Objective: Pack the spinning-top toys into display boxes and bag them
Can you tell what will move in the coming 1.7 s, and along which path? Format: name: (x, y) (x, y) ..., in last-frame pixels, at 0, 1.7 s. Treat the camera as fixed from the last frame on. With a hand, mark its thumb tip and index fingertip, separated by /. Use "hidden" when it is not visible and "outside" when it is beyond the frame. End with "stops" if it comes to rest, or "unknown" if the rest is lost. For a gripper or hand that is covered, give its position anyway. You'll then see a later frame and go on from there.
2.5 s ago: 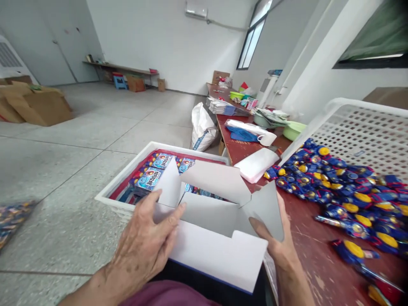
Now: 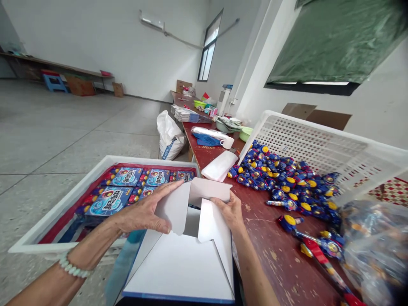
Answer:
left hand: (172, 227)/(181, 183) outside/(159, 290)
right hand: (213, 197)/(216, 193) (198, 227)/(200, 203)

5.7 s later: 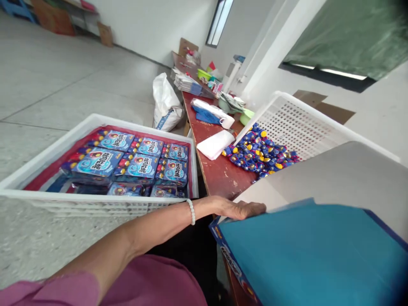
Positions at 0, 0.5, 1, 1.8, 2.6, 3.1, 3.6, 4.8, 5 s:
blue and white cardboard display box: hidden (311, 236) (301, 235) (274, 229) (256, 233) (263, 209) stops
red spinning-top toy: hidden hidden hidden hidden (319, 264) (319, 264) (329, 226) (271, 176) (271, 175)

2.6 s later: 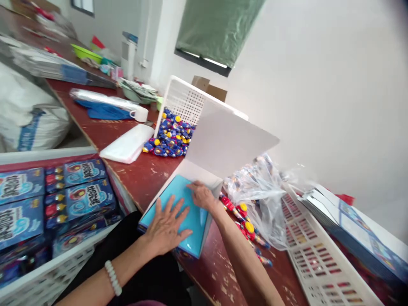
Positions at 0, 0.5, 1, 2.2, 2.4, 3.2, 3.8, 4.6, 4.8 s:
blue and white cardboard display box: (185, 212) (184, 189) stops
red spinning-top toy: (227, 202) (227, 202) (227, 175) (184, 157) (184, 156) (182, 157) (183, 163) stops
red spinning-top toy: hidden hidden (255, 244) (255, 244) (255, 244) (255, 244) (255, 244) (262, 229) (240, 186)
left hand: (190, 231)/(189, 209) (174, 208)/(177, 191) (192, 200)/(189, 185) (194, 207)/(190, 191) (194, 207)/(190, 191) (191, 207)/(190, 191) (185, 205)/(186, 191) (187, 222)/(192, 205) (184, 204)/(186, 196)
right hand: (195, 194)/(188, 187) (222, 186)/(219, 183) (216, 176)/(219, 168) (176, 163)/(176, 150) (177, 161)/(177, 149) (175, 163)/(173, 153) (233, 197)/(228, 194) (257, 236)/(263, 223) (238, 193)/(249, 181)

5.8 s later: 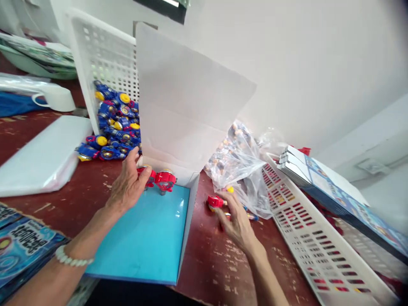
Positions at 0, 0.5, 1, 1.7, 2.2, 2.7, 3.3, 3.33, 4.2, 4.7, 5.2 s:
red spinning-top toy: (147, 177) (130, 178) stops
red spinning-top toy: (234, 215) (241, 204) (189, 183) (176, 179) stops
red spinning-top toy: (237, 212) (237, 212) (237, 212) (237, 212) (237, 213) (198, 214) (156, 195) (155, 194) (147, 197) stops
red spinning-top toy: (215, 202) (215, 202) (215, 202) (215, 202) (215, 202) (215, 202) (215, 202) (215, 202) (213, 201) (226, 206) (196, 232)
left hand: (148, 166)/(135, 148) (153, 201)/(157, 179) (143, 198)/(146, 168) (112, 196)/(119, 163) (134, 207)/(128, 177) (187, 235)/(189, 225) (151, 178)/(158, 166) (149, 177)/(158, 166) (151, 181)/(160, 168) (184, 241)/(185, 207) (168, 240)/(176, 278)
right hand: (215, 209)/(213, 194) (238, 208)/(250, 194) (184, 189)/(187, 174) (203, 189)/(204, 176) (230, 217)/(239, 206) (203, 222)/(203, 195) (150, 205)/(147, 179) (149, 203)/(146, 178) (206, 204)/(210, 187) (231, 208)/(233, 191) (201, 253)/(192, 203)

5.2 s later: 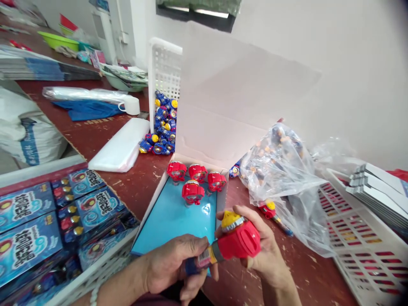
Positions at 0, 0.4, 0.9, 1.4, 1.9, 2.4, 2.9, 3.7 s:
red spinning-top toy: (236, 241) (214, 216) (200, 213) (188, 219) stops
red spinning-top toy: (268, 209) (268, 209) (268, 209) (268, 209) (262, 209) (234, 242) (224, 252) (187, 273)
left hand: (210, 238)/(214, 281) (197, 173)/(196, 164) (193, 172)/(200, 167) (190, 169)/(198, 163) (172, 235)/(195, 222) (225, 274)/(235, 263) (198, 273)/(205, 253) (184, 209)/(195, 194)
right hand: (249, 265)/(237, 208) (206, 228)/(219, 195) (190, 227)/(199, 193) (191, 227)/(196, 198) (256, 208)/(265, 203) (259, 249)/(243, 214) (229, 256)/(230, 221) (176, 305)/(187, 239)

